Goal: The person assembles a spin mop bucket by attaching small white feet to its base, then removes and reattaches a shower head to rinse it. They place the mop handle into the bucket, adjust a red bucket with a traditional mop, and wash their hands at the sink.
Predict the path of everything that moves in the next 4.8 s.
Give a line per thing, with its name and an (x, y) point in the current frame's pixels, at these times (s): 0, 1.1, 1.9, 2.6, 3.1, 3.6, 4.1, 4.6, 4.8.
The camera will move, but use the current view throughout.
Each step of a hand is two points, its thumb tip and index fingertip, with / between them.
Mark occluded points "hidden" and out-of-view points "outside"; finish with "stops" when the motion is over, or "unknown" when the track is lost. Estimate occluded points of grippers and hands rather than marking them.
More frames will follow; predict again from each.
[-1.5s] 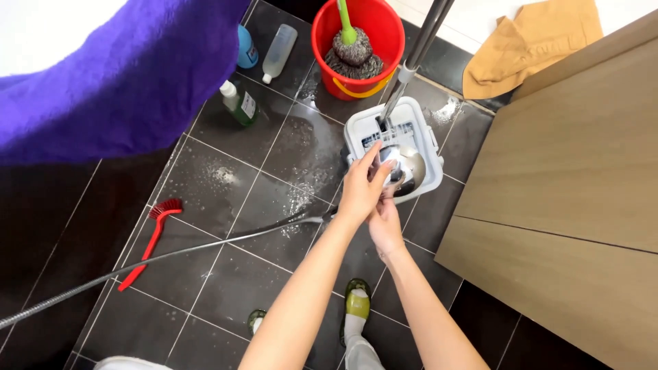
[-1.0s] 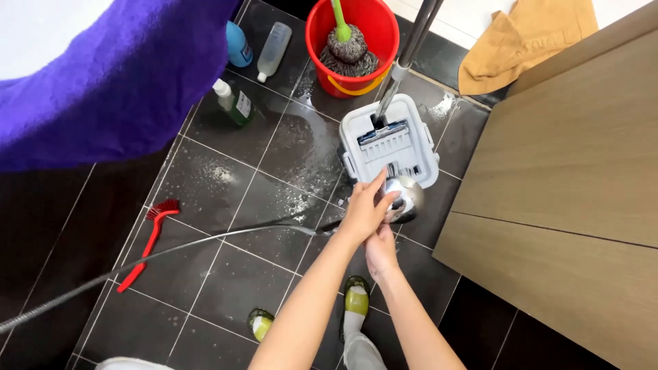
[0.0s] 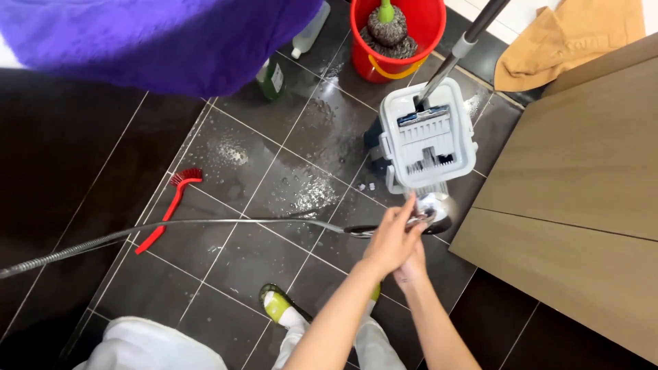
chrome shower head: (432, 214) (448, 186) (449, 179) (447, 177) (447, 172) (450, 171) (462, 159) (445, 164) (446, 164)
left hand: (426, 229)/(417, 195) (419, 202)/(420, 186) (417, 196)/(417, 181) (411, 206)/(408, 195) (407, 202)/(407, 195) (406, 197)/(406, 189) (425, 191)/(419, 186) (417, 162)/(419, 153) (421, 152)/(420, 149)
right hand: (391, 222)/(399, 212) (424, 196)/(425, 193) (424, 192)/(424, 197) (425, 191)/(421, 197) (478, 184)/(450, 167) (454, 169)/(450, 161) (426, 190)/(419, 181) (419, 194)/(410, 189) (417, 193)/(410, 188)

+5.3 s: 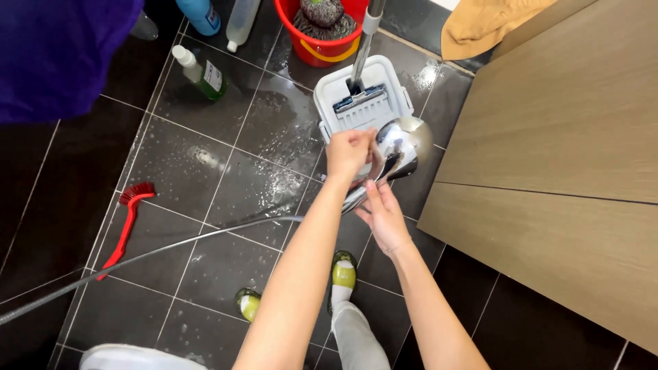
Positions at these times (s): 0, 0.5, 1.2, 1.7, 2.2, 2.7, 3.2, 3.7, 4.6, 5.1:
chrome shower head: (398, 150) (403, 143) (389, 150) (383, 145) (306, 154) (73, 207) outside hidden hidden outside
left hand: (376, 132)/(375, 137) (354, 150)/(354, 154) (319, 165)/(324, 154) (315, 174)/(318, 162) (261, 182)/(261, 168) (53, 256)/(61, 242) outside unknown
right hand: (369, 183)/(362, 176) (374, 175)/(368, 168) (364, 181)/(358, 178) (354, 180)/(350, 177) (277, 193)/(275, 189) (103, 259)/(113, 256) outside unknown

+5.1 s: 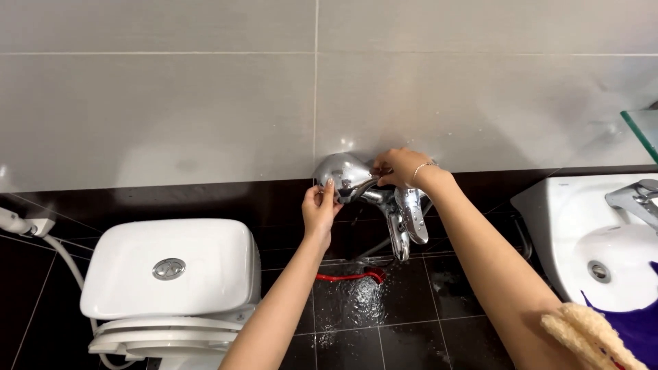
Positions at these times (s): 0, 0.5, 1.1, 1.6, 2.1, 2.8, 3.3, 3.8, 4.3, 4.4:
chrome shower head: (344, 177) (350, 182) (357, 192) (357, 192) hidden hidden hidden hidden hidden hidden
left hand: (332, 179)/(328, 187) (330, 192)/(316, 193) (443, 216)/(433, 220) (562, 335)/(558, 335) outside outside outside outside outside outside
right hand: (379, 185)/(376, 170) (375, 176)/(377, 167) (440, 187)/(446, 189) (567, 328)/(568, 343) outside outside outside outside outside outside

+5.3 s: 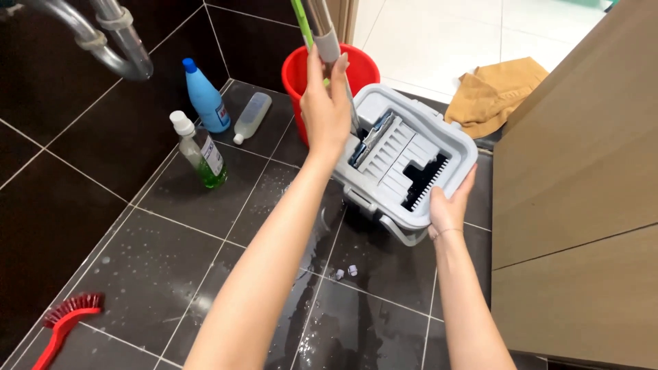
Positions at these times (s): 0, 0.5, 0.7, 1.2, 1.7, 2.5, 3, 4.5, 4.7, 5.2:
flat mop with steel handle: (328, 47) (322, 57) (320, 61) (308, 73) (309, 77) (308, 84) (297, 96) (298, 92) (313, 65) (340, 31)
left hand: (342, 60)/(326, 42) (334, 64)/(311, 40) (336, 68)/(312, 43) (320, 79)/(295, 60) (320, 85)/(294, 64) (320, 92)/(293, 69) (309, 101)/(285, 80) (312, 93)/(289, 74) (329, 74)/(305, 54) (353, 59)/(334, 40)
right hand: (437, 187)/(476, 165) (435, 188)/(475, 158) (434, 191)/(473, 158) (427, 192)/(467, 157) (429, 191)/(468, 156) (428, 192)/(467, 157) (425, 197)/(463, 161) (427, 190)/(465, 157) (433, 185)/(467, 152) (438, 177)/(472, 137)

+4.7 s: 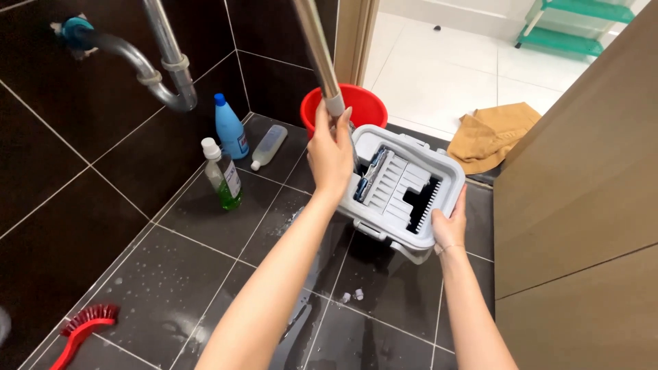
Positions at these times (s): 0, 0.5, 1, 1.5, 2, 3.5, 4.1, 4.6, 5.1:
grey and navy mop bucket: (399, 191) (401, 187) (405, 179) (404, 177) (409, 192) stops
flat mop with steel handle: (334, 104) (356, 77) (374, 54) stops
small white plastic foot: (359, 294) (359, 294) (359, 294) (359, 294) (359, 294) (385, 265) (385, 259) (386, 257) (386, 254)
left hand: (348, 111)/(329, 95) (367, 101)/(351, 85) (368, 152)/(362, 132) (361, 143)/(350, 130) (335, 198)/(329, 192) (354, 284)/(352, 274) (358, 273)/(354, 260) (351, 273)/(349, 262) (334, 280)/(333, 271)
right hand: (435, 211)/(464, 182) (439, 204)/(469, 170) (440, 188)/(465, 157) (441, 176)/(462, 150) (441, 221)/(446, 218) (385, 272)/(389, 279) (387, 265)/(389, 269) (387, 266)/(387, 270) (346, 318)/(351, 318)

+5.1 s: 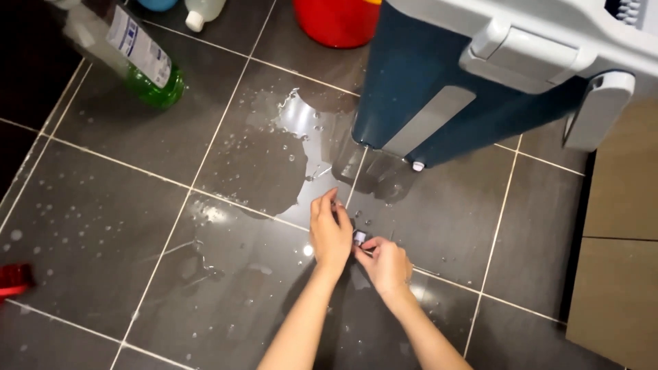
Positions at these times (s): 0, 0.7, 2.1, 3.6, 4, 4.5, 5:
small white plastic foot: (360, 237) (374, 171) (375, 148) hidden hidden hidden hidden
left hand: (339, 207)/(337, 192) (343, 209)/(339, 196) (353, 181)/(350, 167) unknown
right hand: (356, 252)/(364, 250) (374, 177)/(375, 183) (375, 160)/(381, 171) unknown

